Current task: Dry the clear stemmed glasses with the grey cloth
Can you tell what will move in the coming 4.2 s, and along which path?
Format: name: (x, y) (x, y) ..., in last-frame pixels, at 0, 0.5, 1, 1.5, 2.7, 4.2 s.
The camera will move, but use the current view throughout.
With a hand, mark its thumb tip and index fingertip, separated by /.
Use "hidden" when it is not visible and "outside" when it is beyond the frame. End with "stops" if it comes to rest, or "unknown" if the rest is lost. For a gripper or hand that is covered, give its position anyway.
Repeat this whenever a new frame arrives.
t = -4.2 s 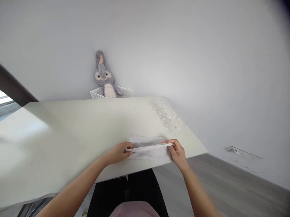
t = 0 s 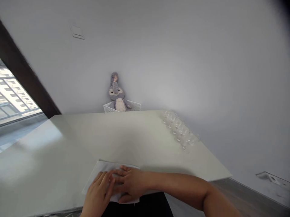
grey cloth: (113, 178) (136, 174) stops
clear stemmed glass: (189, 142) (189, 142) (190, 143) (165, 140) (91, 132) (86, 132)
clear stemmed glass: hidden hidden hidden (181, 132) (181, 132) (147, 133)
left hand: (114, 183)/(115, 174) (132, 174)/(136, 167) (150, 162)/(152, 157) (155, 155)/(156, 146) (97, 134)/(96, 135) (128, 138)/(129, 133)
right hand: (121, 205)/(109, 194) (154, 167)/(150, 166) (188, 145)/(193, 142) (163, 145)/(163, 142) (140, 141)/(137, 142) (146, 140)/(146, 134)

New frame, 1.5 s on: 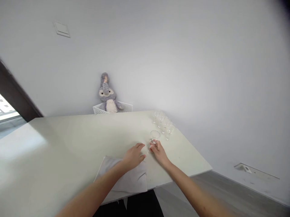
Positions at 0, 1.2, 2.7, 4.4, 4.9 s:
clear stemmed glass: (154, 139) (78, 135) (71, 135) stops
clear stemmed glass: (168, 131) (168, 131) (136, 134) hidden hidden
clear stemmed glass: hidden hidden (163, 124) hidden (80, 132)
clear stemmed glass: hidden hidden hidden (165, 126) (157, 126)
left hand: (144, 155)/(146, 145) (84, 137)/(83, 138) (117, 139)/(119, 134) unknown
right hand: (152, 145)/(152, 142) (129, 142)/(127, 143) (135, 140)/(136, 134) (167, 136)/(171, 131) (152, 134)/(155, 130)

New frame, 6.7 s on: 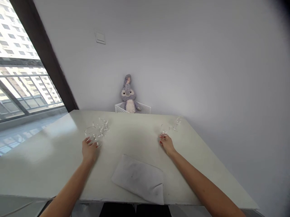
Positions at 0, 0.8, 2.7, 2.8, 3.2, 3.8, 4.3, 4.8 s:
grey cloth: (139, 178) (139, 178) (139, 178) (139, 178) (139, 178) (134, 169) (146, 123) (185, 127)
clear stemmed glass: (164, 132) (132, 128) (113, 124) (113, 124) hidden hidden hidden hidden
clear stemmed glass: (177, 124) (179, 126) (132, 131) (127, 130) (110, 129) (108, 130) stops
left hand: (96, 143)/(90, 138) (136, 134)/(128, 128) (135, 136)/(135, 134) (130, 136)/(130, 134) (114, 134)/(114, 133) (113, 136)/(110, 135) (127, 139)/(126, 135) (127, 138)/(126, 134)
right hand: (161, 139)/(160, 135) (179, 132)/(183, 128) (152, 143)/(150, 141) (152, 143)/(150, 142) (152, 144)/(149, 143) (139, 186)/(131, 170) (145, 127)/(145, 123) (181, 128)/(183, 126)

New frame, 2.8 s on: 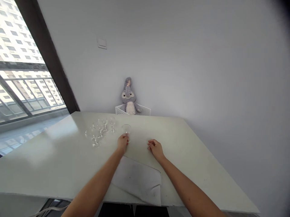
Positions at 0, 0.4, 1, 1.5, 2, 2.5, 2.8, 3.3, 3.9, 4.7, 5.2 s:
grey cloth: (138, 180) (138, 180) (133, 171) (146, 125) (185, 129) (164, 150) (142, 172) (142, 145) (148, 148) (148, 147) (143, 152)
clear stemmed glass: (126, 131) (110, 130) (108, 131) (108, 131) (108, 131) (108, 131) (108, 131) (108, 131) (108, 131) (138, 133) (141, 137)
left hand: (129, 137)/(129, 135) (113, 135)/(113, 134) (113, 137)/(109, 136) (126, 140)/(126, 135) (126, 139)/(125, 135) (127, 139)/(126, 136) (121, 138)/(119, 137) (111, 138)/(108, 137) (102, 132)/(108, 130) (140, 134)/(138, 131) (144, 142)/(144, 134)
right hand: (151, 144)/(149, 143) (150, 145)/(148, 144) (136, 186)/(129, 170) (144, 128)/(144, 124) (180, 130)/(183, 128) (162, 157)/(160, 148) (144, 190)/(137, 174) (139, 151)/(137, 144) (143, 148)/(142, 147) (152, 138)/(149, 133) (146, 143)/(143, 141)

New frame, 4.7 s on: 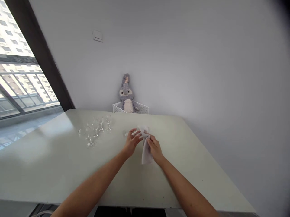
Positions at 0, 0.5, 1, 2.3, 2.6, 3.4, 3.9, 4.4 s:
grey cloth: (146, 146) (140, 151) (138, 153) (142, 151) (139, 154) (144, 149) stops
clear stemmed glass: (135, 133) (139, 137) (139, 139) (139, 139) (139, 140) (140, 138) stops
left hand: (137, 134)/(135, 130) (141, 142)/(141, 134) (138, 138)/(141, 136) (140, 141)/(142, 134) (138, 138)/(142, 136) (142, 142)/(141, 133) stops
right hand: (150, 138)/(147, 133) (143, 143)/(140, 141) (141, 146)/(139, 144) (144, 142)/(141, 140) (141, 148)/(139, 144) (146, 141)/(143, 139) stops

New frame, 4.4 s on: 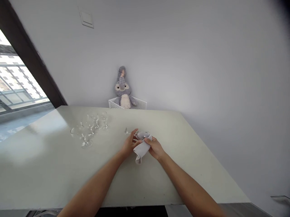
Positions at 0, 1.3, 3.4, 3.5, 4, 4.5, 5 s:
grey cloth: (142, 148) (147, 146) (130, 142) (133, 141) (138, 153) (137, 150) (137, 146)
clear stemmed glass: (138, 134) (142, 136) (136, 123) (136, 123) (128, 133) stops
right hand: (145, 139)/(142, 136) (147, 136)/(146, 136) (134, 130)/(134, 128) (136, 129)/(137, 128) (131, 141)/(128, 143) (136, 138)/(136, 133) (138, 135)/(140, 131)

